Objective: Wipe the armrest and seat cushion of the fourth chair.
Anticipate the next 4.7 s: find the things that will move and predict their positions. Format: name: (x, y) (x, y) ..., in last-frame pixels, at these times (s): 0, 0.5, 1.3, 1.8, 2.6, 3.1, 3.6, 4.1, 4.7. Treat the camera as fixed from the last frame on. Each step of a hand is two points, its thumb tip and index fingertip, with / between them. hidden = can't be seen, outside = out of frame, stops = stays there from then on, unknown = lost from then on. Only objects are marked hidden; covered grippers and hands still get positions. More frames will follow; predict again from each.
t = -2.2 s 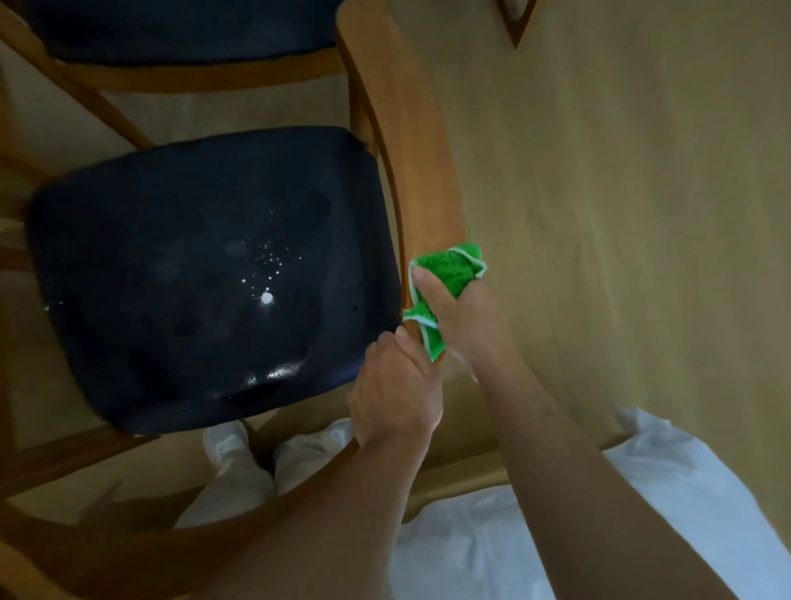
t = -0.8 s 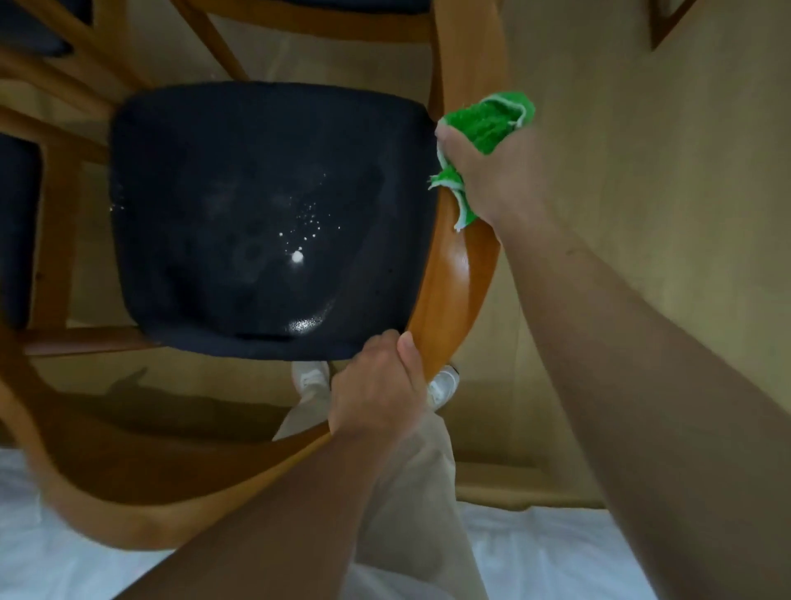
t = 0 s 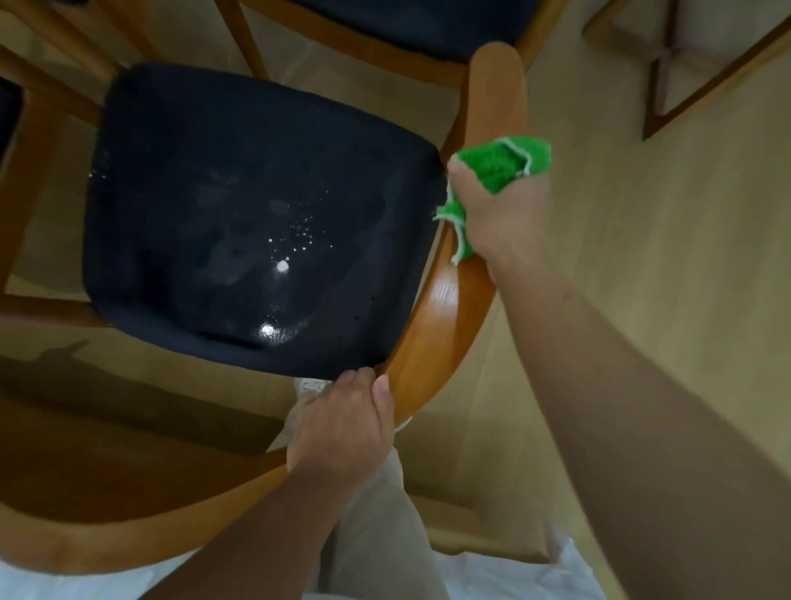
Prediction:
green cleaning cloth with white trim: (492, 177) (488, 188) (485, 70) (381, 289) (348, 203) (348, 183) (294, 264) (279, 173) (238, 192)
left hand: (382, 376)/(386, 393) (378, 384)/(386, 383) (379, 373)/(390, 364) (383, 369)/(388, 371) (394, 360)/(390, 418) (226, 316)/(137, 249) (221, 306)/(135, 248) (224, 311)/(123, 244) (224, 311)/(120, 246)
right hand: (447, 158)/(480, 173) (440, 191)/(492, 182) (450, 107)/(534, 43) (351, 298)/(408, 320) (309, 215)/(343, 175) (319, 192)/(340, 163) (271, 294)/(263, 259) (257, 201)/(258, 163) (222, 225)/(203, 195)

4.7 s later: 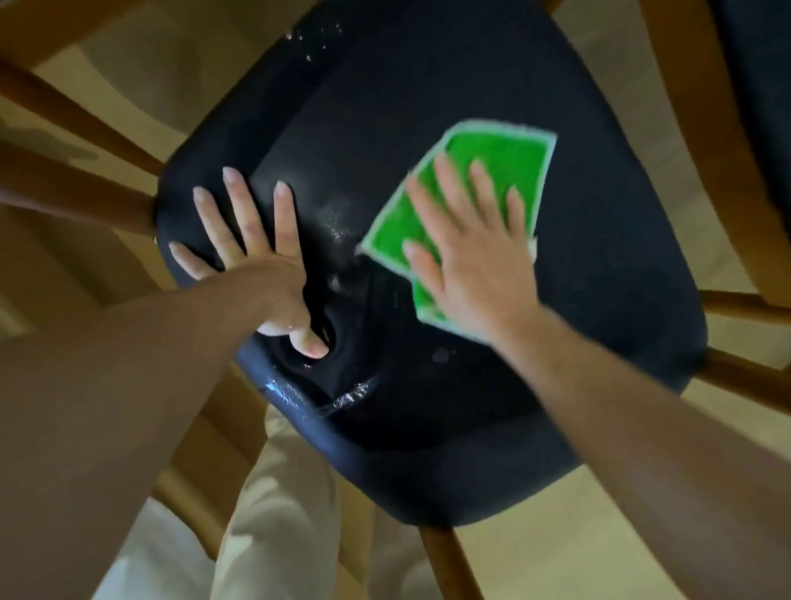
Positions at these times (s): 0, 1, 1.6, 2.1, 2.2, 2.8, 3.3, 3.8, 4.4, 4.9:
green cleaning cloth with white trim: (465, 216) (471, 301) (475, 337) (480, 188) (478, 233) (438, 310) (417, 270) (436, 176) (271, 81) (371, 16)
left hand: (331, 361)/(264, 179) (328, 364)/(265, 182) (329, 359)/(259, 180) (334, 353)/(264, 180) (334, 343)/(266, 176) (330, 351)/(264, 183) (326, 353)/(264, 179) (322, 355)/(265, 179) stops
right hand: (409, 240)/(413, 177) (429, 333)/(415, 278) (437, 392)/(420, 321) (423, 212)/(441, 127) (416, 267)/(438, 185) (388, 352)/(394, 285) (384, 301)/(377, 245) (391, 178)/(405, 115) (223, 108)/(220, 87) outside

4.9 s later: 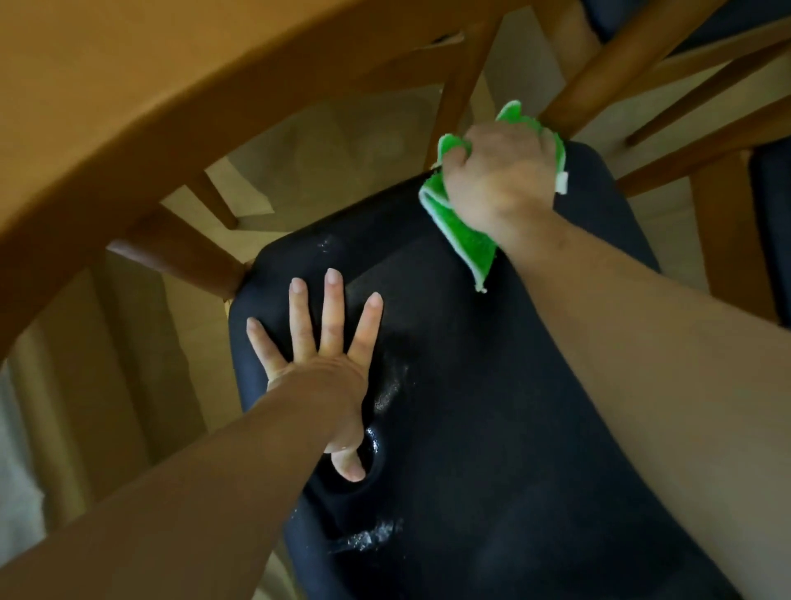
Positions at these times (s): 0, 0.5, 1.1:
green cleaning cloth with white trim: (491, 183) (358, 249) (408, 233)
right hand: (458, 136)/(469, 155) (310, 198)/(330, 220) (367, 235)/(375, 188)

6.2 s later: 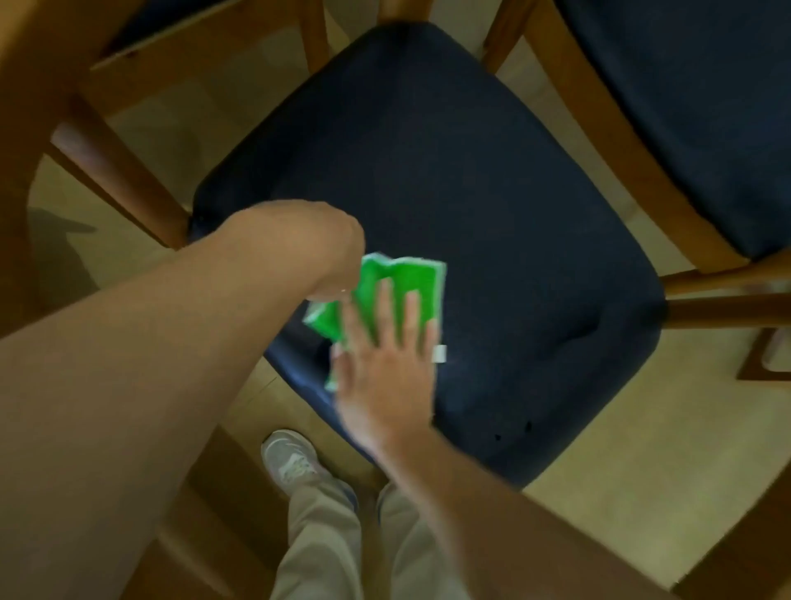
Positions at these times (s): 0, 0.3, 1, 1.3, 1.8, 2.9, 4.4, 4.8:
green cleaning cloth with white trim: (381, 309) (411, 276) (402, 342) (556, 262) (526, 173) (419, 63) (458, 89) (508, 180)
right hand: (338, 344)/(350, 295) (394, 303)/(389, 258) (376, 352)/(393, 307) (536, 250)/(576, 225) (503, 153)/(531, 129) (394, 39)/(412, 13) (446, 72)/(464, 58) (483, 181)/(499, 163)

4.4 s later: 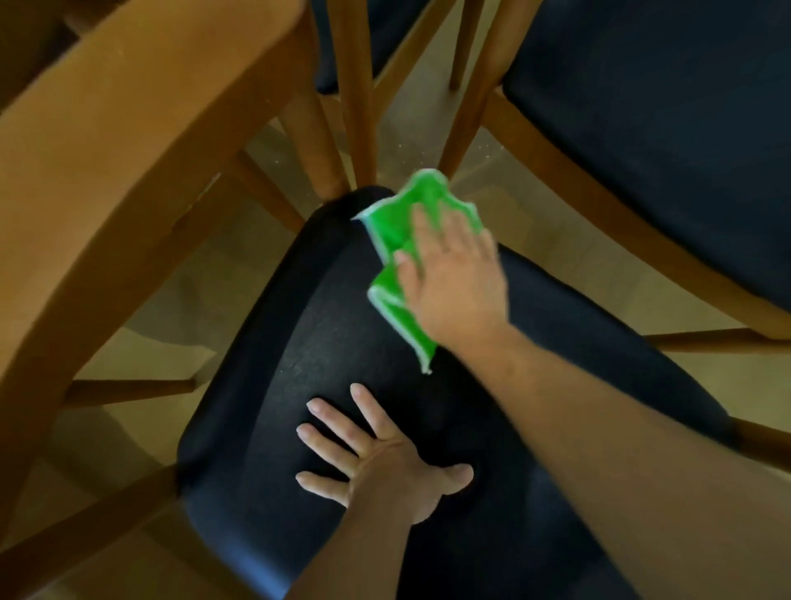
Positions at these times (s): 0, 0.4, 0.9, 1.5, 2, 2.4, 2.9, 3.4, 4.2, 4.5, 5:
green cleaning cloth with white trim: (423, 254) (504, 346) (647, 385) (659, 470) (526, 584) (665, 480) outside (561, 579) (289, 493) (435, 337) (358, 565)
left hand: (484, 464)/(332, 403) (479, 473)/(340, 389) (479, 459)/(415, 354) (468, 430)/(526, 340) (476, 457)/(532, 337) (477, 458)/(532, 338) (452, 531)/(461, 503) outside (217, 469)/(232, 489) (205, 463)/(251, 490) (256, 493)/(277, 518)
right hand: (404, 250)/(422, 210) (474, 362)/(490, 318) (645, 380)/(671, 347) (638, 444)/(692, 451) (518, 540)/(530, 542) (648, 446)/(702, 439) outside (536, 554)/(581, 517) (263, 540)/(234, 487) (405, 336)/(427, 287) outside/(296, 543)

